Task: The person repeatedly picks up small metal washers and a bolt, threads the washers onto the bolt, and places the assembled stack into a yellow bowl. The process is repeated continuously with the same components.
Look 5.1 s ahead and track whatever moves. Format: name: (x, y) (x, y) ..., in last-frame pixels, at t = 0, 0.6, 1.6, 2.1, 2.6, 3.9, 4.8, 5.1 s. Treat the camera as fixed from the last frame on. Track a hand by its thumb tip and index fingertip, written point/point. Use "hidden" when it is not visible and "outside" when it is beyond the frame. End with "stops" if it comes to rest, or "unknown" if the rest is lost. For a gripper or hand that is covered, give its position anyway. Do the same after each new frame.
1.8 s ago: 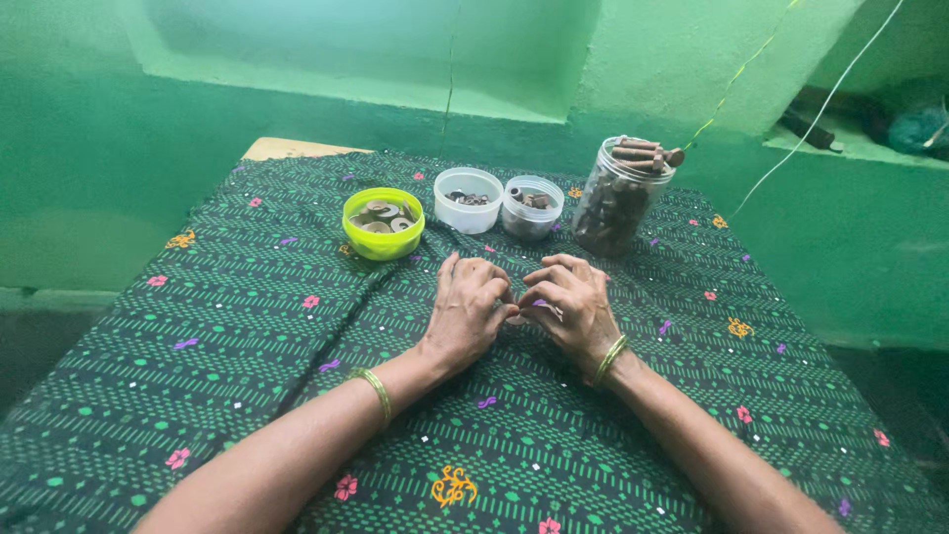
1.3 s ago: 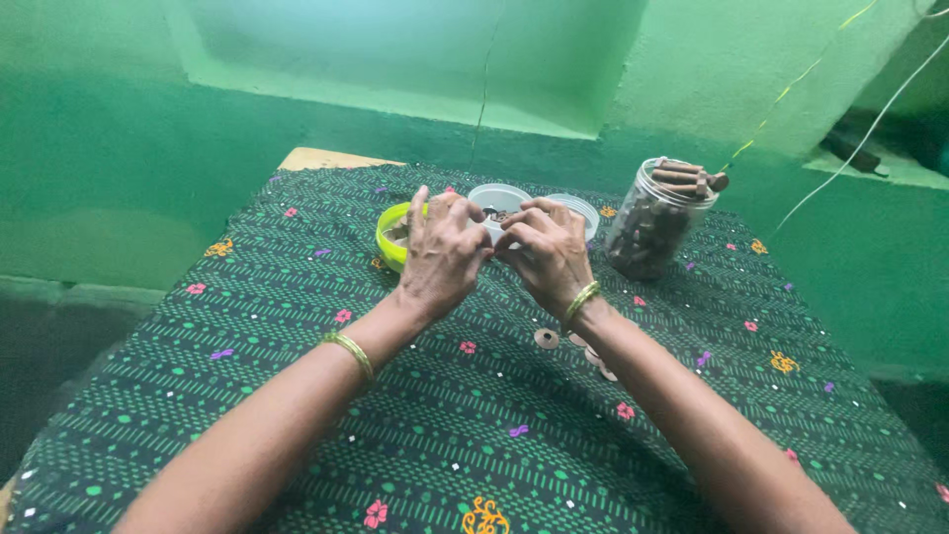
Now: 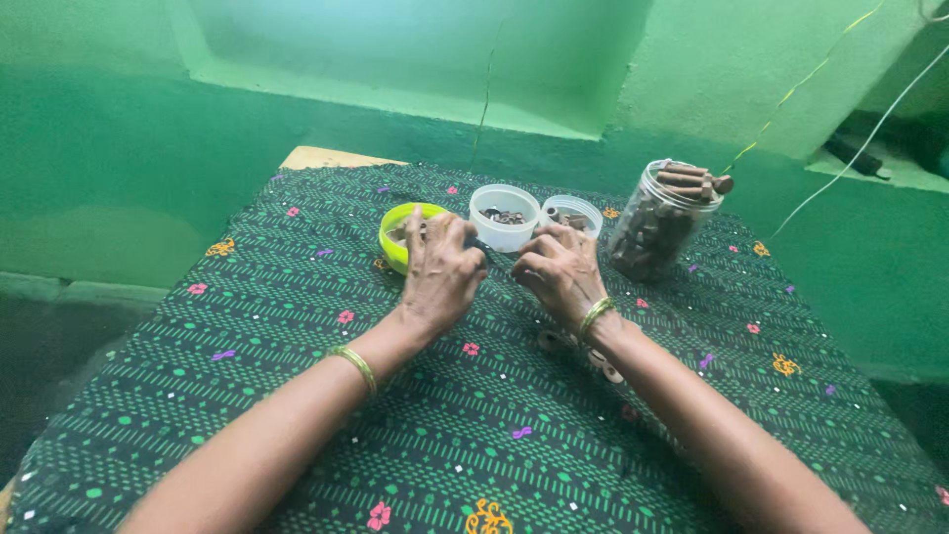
rusty brown washer: hidden (551, 334) (553, 331) (560, 333) (558, 339) (462, 235) (423, 239) hidden
left hand: (482, 275)/(477, 267) (550, 345)/(538, 332) (547, 347)/(545, 318) (552, 346)/(552, 329) (552, 343)/(550, 335) (454, 239)/(452, 234) (412, 234)/(413, 228) (413, 237)/(418, 227)
right hand: (518, 279)/(519, 274) (571, 340)/(568, 330) (565, 350)/(566, 336) (567, 345)/(570, 335) (567, 343)/(570, 332) (468, 243)/(471, 232) (434, 242)/(433, 238) (462, 247)/(460, 241)

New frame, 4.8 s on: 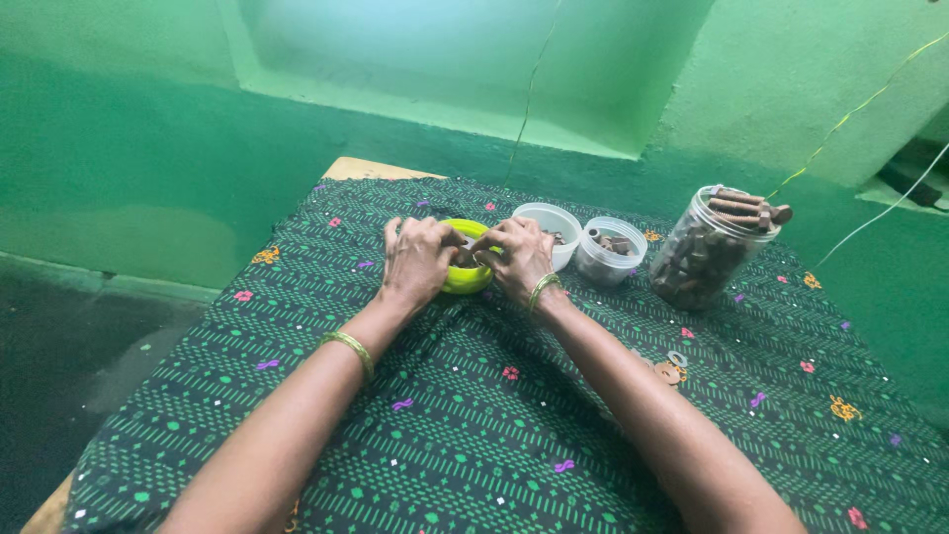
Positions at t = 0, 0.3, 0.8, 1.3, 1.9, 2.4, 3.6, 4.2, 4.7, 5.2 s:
small shiny ring washer: (676, 359) (676, 359) (676, 359) (676, 359) (676, 359) (679, 352) hidden hidden (557, 287) (482, 239)
left hand: (455, 249)/(457, 244) (457, 253)/(461, 243) (501, 279)/(511, 273) (641, 381)/(644, 351) (562, 336)/(560, 328) (564, 334)/(567, 321) (563, 339)/(570, 322) (579, 333)/(578, 322) (547, 287)/(548, 278) (474, 236)/(474, 230)
right hand: (477, 259)/(475, 254) (505, 265)/(504, 259) (621, 314)/(620, 305) (678, 361)/(674, 344) (685, 337)/(681, 322) (678, 368)/(669, 343) (680, 353)/(674, 333) (670, 322)/(661, 302) (569, 290)/(564, 272) (490, 232)/(489, 215)

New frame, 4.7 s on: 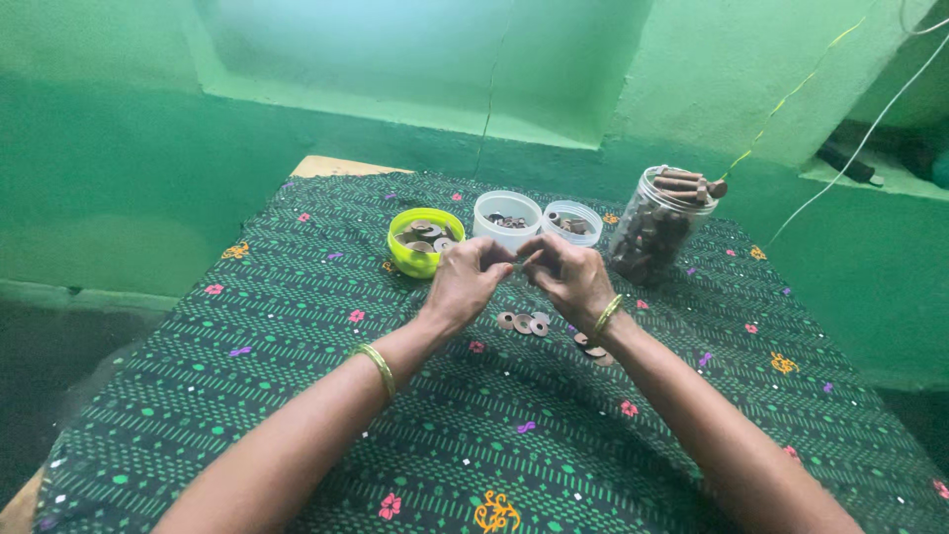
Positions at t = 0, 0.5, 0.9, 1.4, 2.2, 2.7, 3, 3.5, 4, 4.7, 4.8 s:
small shiny ring washer: (517, 266) (443, 223) (437, 233) (429, 245) stops
rusty brown washer: (581, 338) (581, 338) (581, 338) (581, 338) (581, 338) (589, 340) (587, 337) (586, 319) (544, 259) (452, 228) (449, 229)
left hand: (510, 267)/(510, 259) (437, 222)/(437, 216) (422, 223)/(420, 219) (433, 239)/(431, 235) (572, 348)/(566, 333) (583, 343)/(581, 341) (583, 334)/(580, 331) (581, 321)/(581, 318) (536, 262)/(533, 256) (439, 229)/(432, 223) (438, 230)/(431, 223)
right hand: (530, 268)/(525, 251) (451, 217)/(450, 200) (437, 226)/(435, 208) (467, 240)/(466, 223) (616, 323)/(609, 313) (614, 338)/(608, 325) (607, 338)/(600, 323) (600, 321)/(596, 318) (558, 264)/(556, 258) (458, 229)/(461, 222) (455, 232)/(460, 224)

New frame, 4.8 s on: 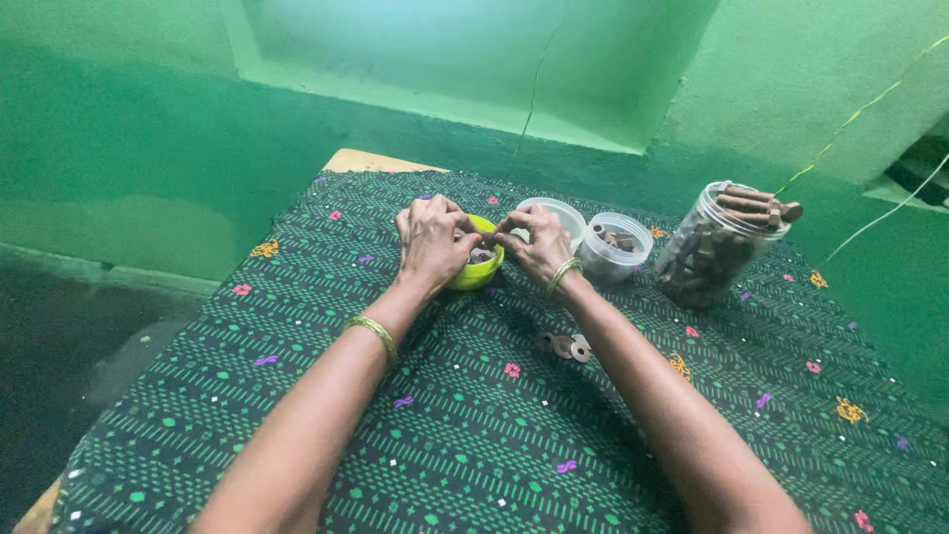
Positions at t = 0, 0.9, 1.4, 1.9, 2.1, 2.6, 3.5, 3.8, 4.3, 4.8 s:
rusty brown washer: (660, 368) (660, 368) (660, 368) (656, 368) (656, 366) (655, 362) (576, 317) (545, 281) (494, 239) hidden
rusty brown washer: (641, 375) (641, 375) (641, 375) (645, 377) (639, 375) (594, 361) stops
left hand: (478, 240)/(471, 232) (489, 245)/(484, 237) (612, 371)/(606, 355) (651, 394)/(645, 368) (636, 385)/(634, 365) (589, 370)/(589, 337) (568, 319)/(560, 314) (539, 284)/(531, 276) (488, 237)/(482, 229) (455, 220)/(456, 219)
right hand: (495, 242)/(500, 233) (532, 261)/(528, 249) (659, 343)/(652, 329) (668, 377)/(660, 357) (663, 375)/(658, 356) (662, 362)/(663, 350) (585, 318)/(585, 313) (553, 283)/(559, 277) (498, 238)/(502, 229) (475, 224)/(483, 222)

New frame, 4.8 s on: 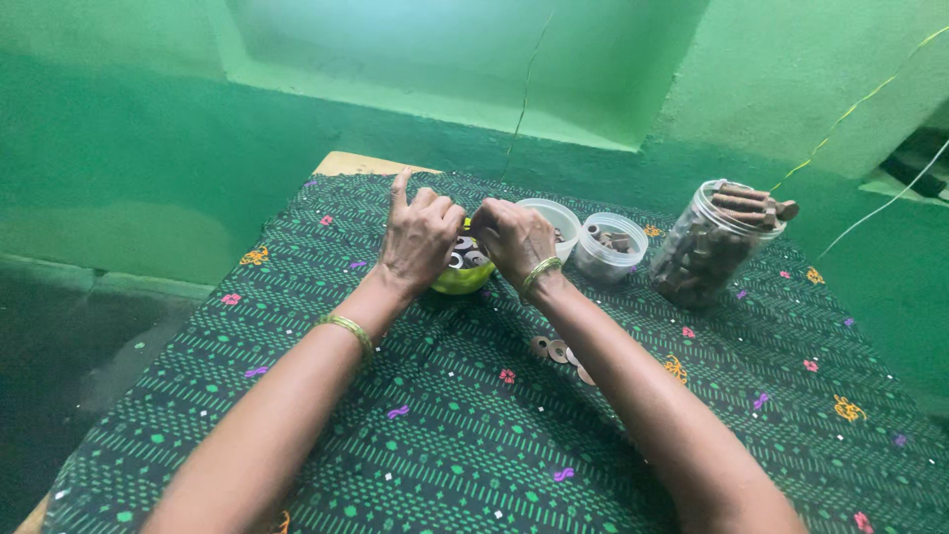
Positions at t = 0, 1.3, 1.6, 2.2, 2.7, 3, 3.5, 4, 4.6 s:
rusty brown washer: hidden hidden hidden (645, 389) (630, 366) (621, 353) (601, 355) (579, 356) (577, 354)
left hand: (453, 224)/(454, 223) (542, 324)/(538, 324) (560, 349)/(553, 341) (569, 359)/(573, 335) (557, 350)/(564, 325) (545, 343)/(554, 316) (557, 349)/(563, 324) (580, 370)/(579, 346) (566, 355)/(561, 352)
right hand: (474, 228)/(482, 225) (560, 311)/(559, 304) (591, 334)/(591, 330) (644, 401)/(632, 371) (631, 369)/(627, 355) (620, 356)/(624, 341) (630, 342)/(627, 327) (598, 355)/(591, 347) (590, 351)/(582, 341)

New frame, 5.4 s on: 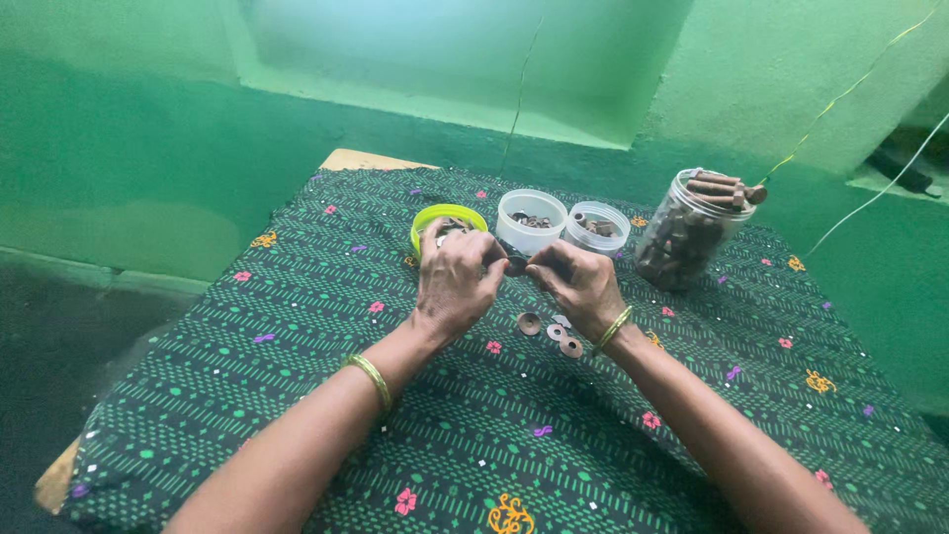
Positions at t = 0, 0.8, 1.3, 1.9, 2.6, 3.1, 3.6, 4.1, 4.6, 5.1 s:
rusty brown washer: (516, 266) (455, 225) hidden hidden hidden hidden hidden hidden hidden hidden
dull brown washer: (528, 322) (528, 322) (528, 322) (528, 322) (529, 324) (530, 323) (529, 319) (533, 317) (538, 316) (546, 310)
left hand: (505, 262)/(498, 262) (444, 228)/(439, 223) (436, 231)/(435, 226) (463, 251)/(463, 247) (523, 321)/(518, 312) (525, 325)/(518, 319) (524, 319)/(517, 311) (529, 321)/(518, 314) (530, 323)/(518, 316) (537, 317)/(533, 306)
right hand: (532, 269)/(534, 261) (466, 228)/(474, 224) (462, 237)/(469, 233) (499, 251)/(504, 244) (565, 306)/(566, 302) (553, 315)/(552, 312) (541, 329)/(548, 317) (545, 325)/(549, 315) (551, 318)/(553, 310) (567, 297)/(554, 304)

